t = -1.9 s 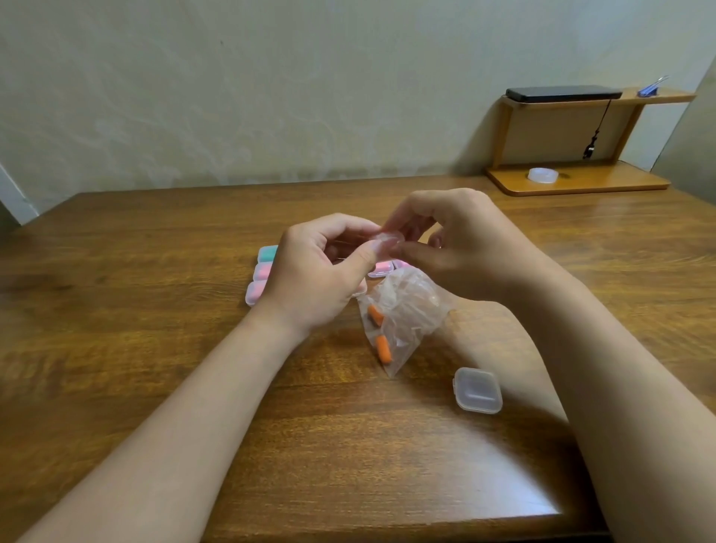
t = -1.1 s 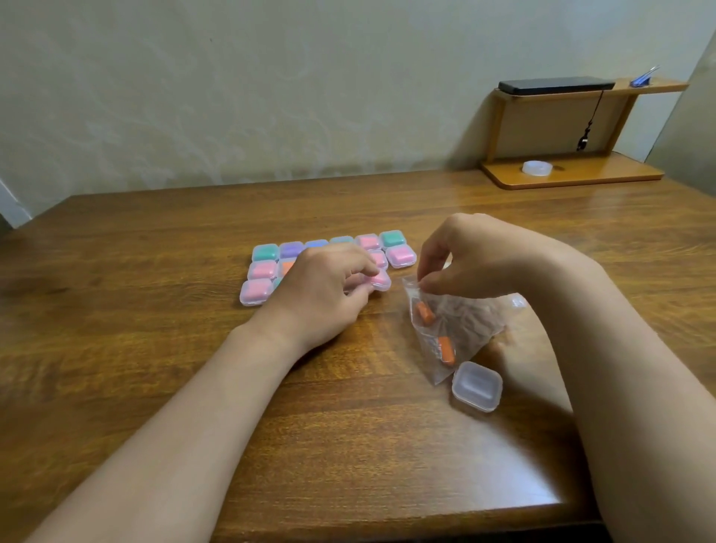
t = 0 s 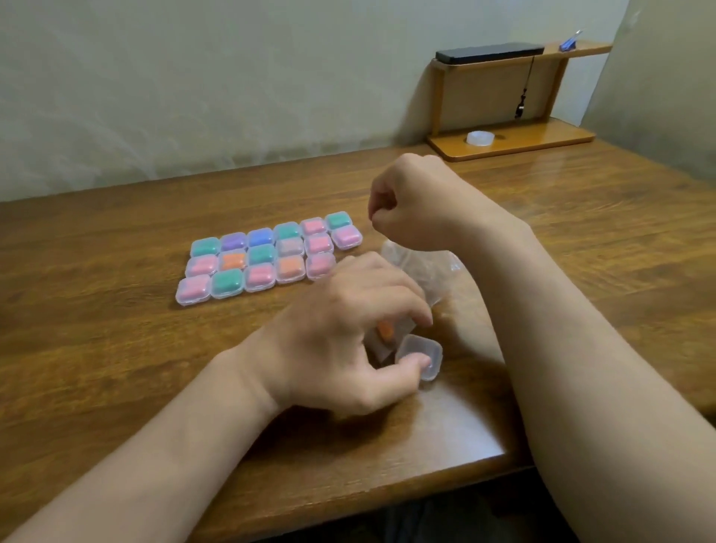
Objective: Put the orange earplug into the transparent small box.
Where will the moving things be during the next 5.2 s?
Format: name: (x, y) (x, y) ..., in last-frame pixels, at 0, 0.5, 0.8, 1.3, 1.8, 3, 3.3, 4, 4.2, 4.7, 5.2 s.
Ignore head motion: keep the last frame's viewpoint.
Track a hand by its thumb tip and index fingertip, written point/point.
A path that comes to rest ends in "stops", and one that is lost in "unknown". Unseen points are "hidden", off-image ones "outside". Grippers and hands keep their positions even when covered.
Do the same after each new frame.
small clear hinged box: (421, 356) (415, 330) (330, 227) (323, 212) (324, 216) (349, 264) (344, 261) (341, 260) stops
orange foam earplug: (365, 290) (365, 290) (365, 290) (365, 290) (365, 290) (365, 290) (365, 290) (371, 267) (373, 261) (377, 245) (344, 226)
clear plastic zip bag: (416, 280) (416, 280) (416, 280) (416, 280) (416, 280) (388, 281) (379, 273) (370, 284) (371, 285) (374, 275) (363, 285)
left hand: (418, 352)/(424, 323) (422, 345)/(422, 301) (341, 222)/(330, 203) (321, 225)/(309, 189) (322, 230)/(307, 194) (329, 239)/(336, 235) (321, 233)/(329, 230) (319, 236)/(330, 233) (322, 237)/(331, 235) (321, 237)/(327, 239) (323, 236)/(333, 232)
right hand: (382, 210)/(371, 220) (382, 208)/(370, 217) (366, 195)/(346, 200) (334, 213)/(317, 213) (337, 229)/(310, 204) (401, 235)/(402, 231) (371, 225)/(378, 261) (367, 292)/(366, 281) (380, 281)/(371, 274) (395, 231)/(366, 232) (354, 216)/(321, 223)

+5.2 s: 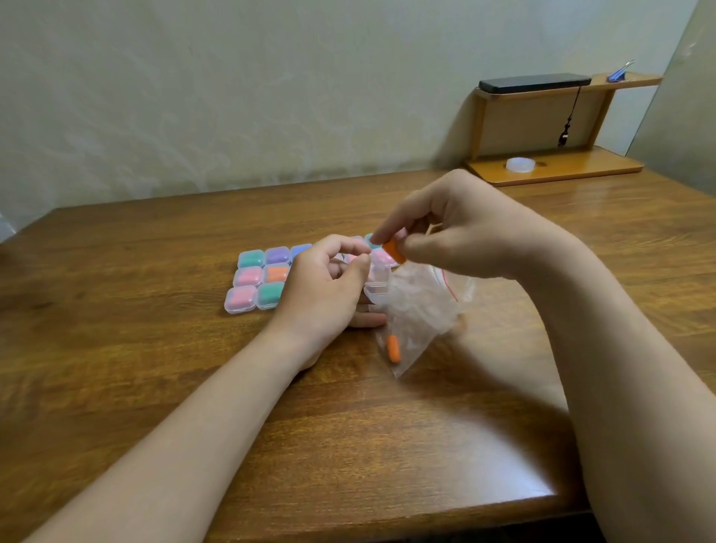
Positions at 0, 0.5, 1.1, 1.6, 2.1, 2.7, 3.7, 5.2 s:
small clear hinged box: (378, 282) (380, 284) (372, 277) (372, 282) (369, 277) (347, 252) (348, 246) (351, 245)
orange foam earplug: (394, 250) (378, 277) (376, 283) (377, 291) (373, 286) (349, 261) (349, 253) (350, 251)
orange foam earplug: (393, 348) (393, 348) (393, 348) (393, 348) (366, 350) (367, 282) (372, 252) (364, 242)
clear plastic zip bag: (420, 310) (420, 310) (420, 310) (419, 300) (405, 302) (418, 246) (410, 232) (405, 224)
left hand: (368, 257)/(377, 253) (365, 251)/(374, 239) (370, 274)/(372, 236) (371, 281)/(374, 244) (366, 281)/(369, 243) (344, 259)/(336, 225) (351, 251)/(340, 227) (353, 246)/(349, 221)
right hand: (402, 240)/(371, 245) (382, 275)/(376, 260) (444, 228)/(432, 222) (416, 254)/(424, 296) (401, 287)/(402, 312) (420, 255)/(396, 240) (405, 253)/(398, 255) (392, 232)/(383, 214)

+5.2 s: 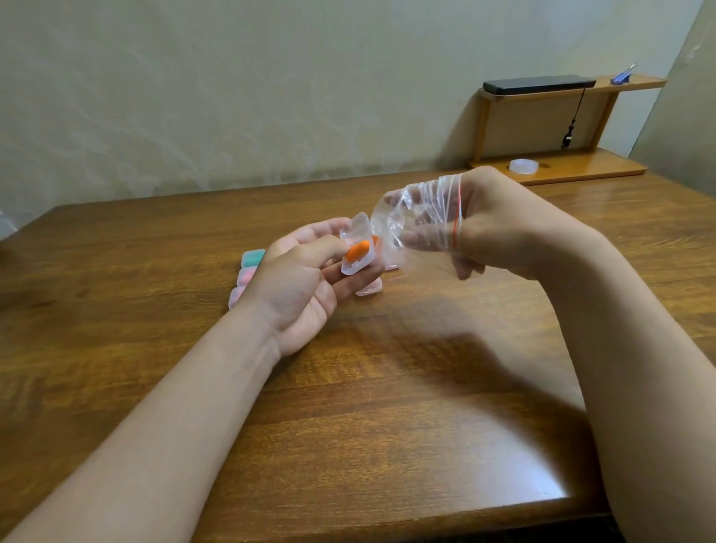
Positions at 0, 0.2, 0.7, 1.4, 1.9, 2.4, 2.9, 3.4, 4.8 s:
small clear hinged box: (357, 245) (356, 245) (350, 244) (352, 248) (359, 255) (359, 260) (353, 258) (324, 217) (357, 249)
orange foam earplug: (357, 251) (356, 251) (351, 247) (353, 252) (360, 255) (361, 259) (355, 262) (328, 224) (360, 258)
orange foam earplug: (376, 242) (376, 244) (371, 240) (376, 248) (381, 250) (386, 253) (390, 255) (374, 307) (364, 262)
clear plastic zip bag: (417, 224) (415, 222) (418, 213) (407, 218) (397, 218) (390, 229) (402, 225) (373, 281) (391, 317)
left hand: (359, 246)/(355, 221) (357, 246)/(355, 221) (349, 243)/(347, 221) (355, 247)/(352, 229) (363, 246)/(361, 227) (358, 249)/(358, 231) (356, 255)/(351, 236) (317, 215)/(313, 192) (360, 241)/(349, 219)
right hand: (399, 233)/(390, 214) (410, 194)/(413, 245) (426, 212)/(388, 197) (398, 240)/(370, 177) (390, 237)/(373, 219) (385, 246)/(378, 241) (400, 243)/(393, 236) (379, 297)/(362, 289) (369, 257)/(367, 252)

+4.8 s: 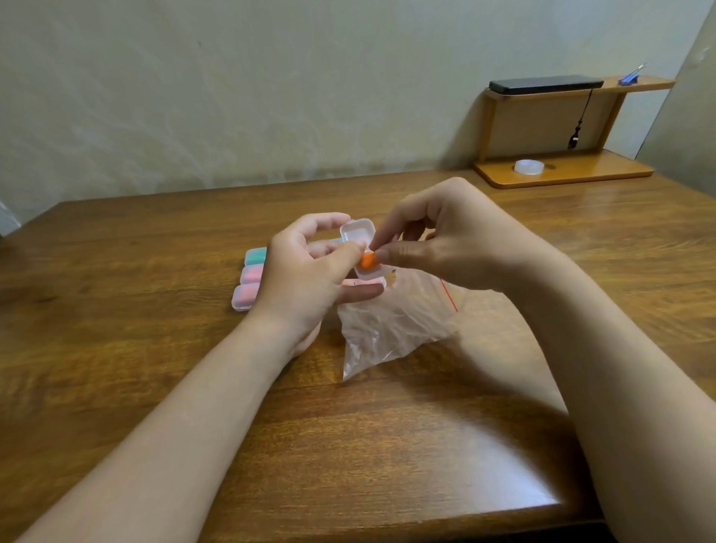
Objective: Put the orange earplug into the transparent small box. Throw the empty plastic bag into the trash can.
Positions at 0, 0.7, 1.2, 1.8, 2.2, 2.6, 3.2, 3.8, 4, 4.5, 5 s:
small clear hinged box: (362, 249) (357, 228) (368, 225) (372, 233) (401, 236) (404, 271) (404, 277) (400, 277) (399, 277) (399, 277) hidden
orange foam earplug: (365, 257) (361, 240) (368, 228) hidden hidden hidden hidden hidden hidden hidden hidden
orange foam earplug: (369, 261) (366, 243) (370, 232) hidden hidden hidden hidden hidden hidden hidden hidden
clear plastic zip bag: (397, 319) (397, 319) (397, 319) (397, 319) (397, 319) (394, 352) (392, 355) (426, 362) (463, 370) outside outside
left hand: (365, 240)/(354, 218) (356, 230)/(346, 198) (365, 239)/(365, 210) (368, 236)/(370, 222) (373, 248)/(369, 234) (390, 291)/(407, 294) (391, 281)/(404, 284) (447, 411)/(474, 305) (486, 399)/(500, 323) outside outside
right hand: (374, 256)/(372, 251) (384, 240)/(362, 224) (379, 237)/(376, 190) (377, 235)/(374, 223) (396, 237)/(400, 227) (400, 274)/(400, 260) (396, 279)/(401, 265) (444, 230)/(422, 224) (494, 236)/(471, 234) outside outside

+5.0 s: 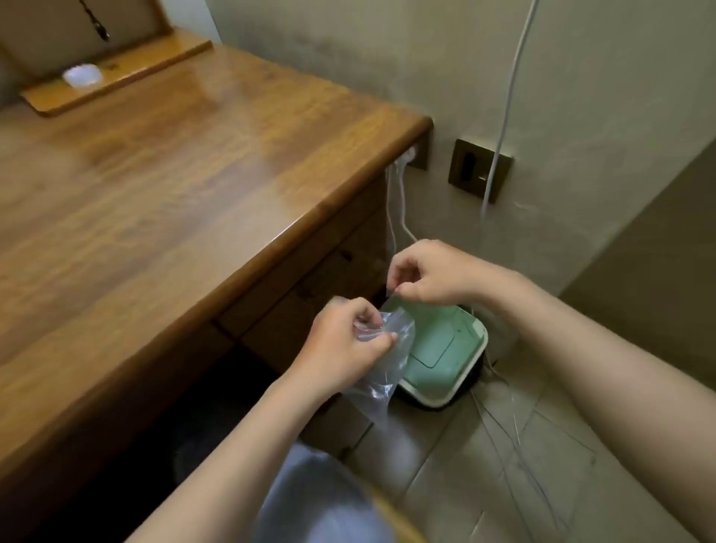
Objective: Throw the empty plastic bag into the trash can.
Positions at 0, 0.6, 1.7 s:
clear plastic zip bag: (380, 364) (366, 380) (426, 339)
green trash can lid: (436, 347) (424, 330) (433, 274)
left hand: (394, 337)/(382, 332) (368, 358)/(357, 349) (392, 305)/(390, 323)
right hand: (402, 289)/(392, 293) (395, 365)/(397, 357) (447, 279)/(458, 278)

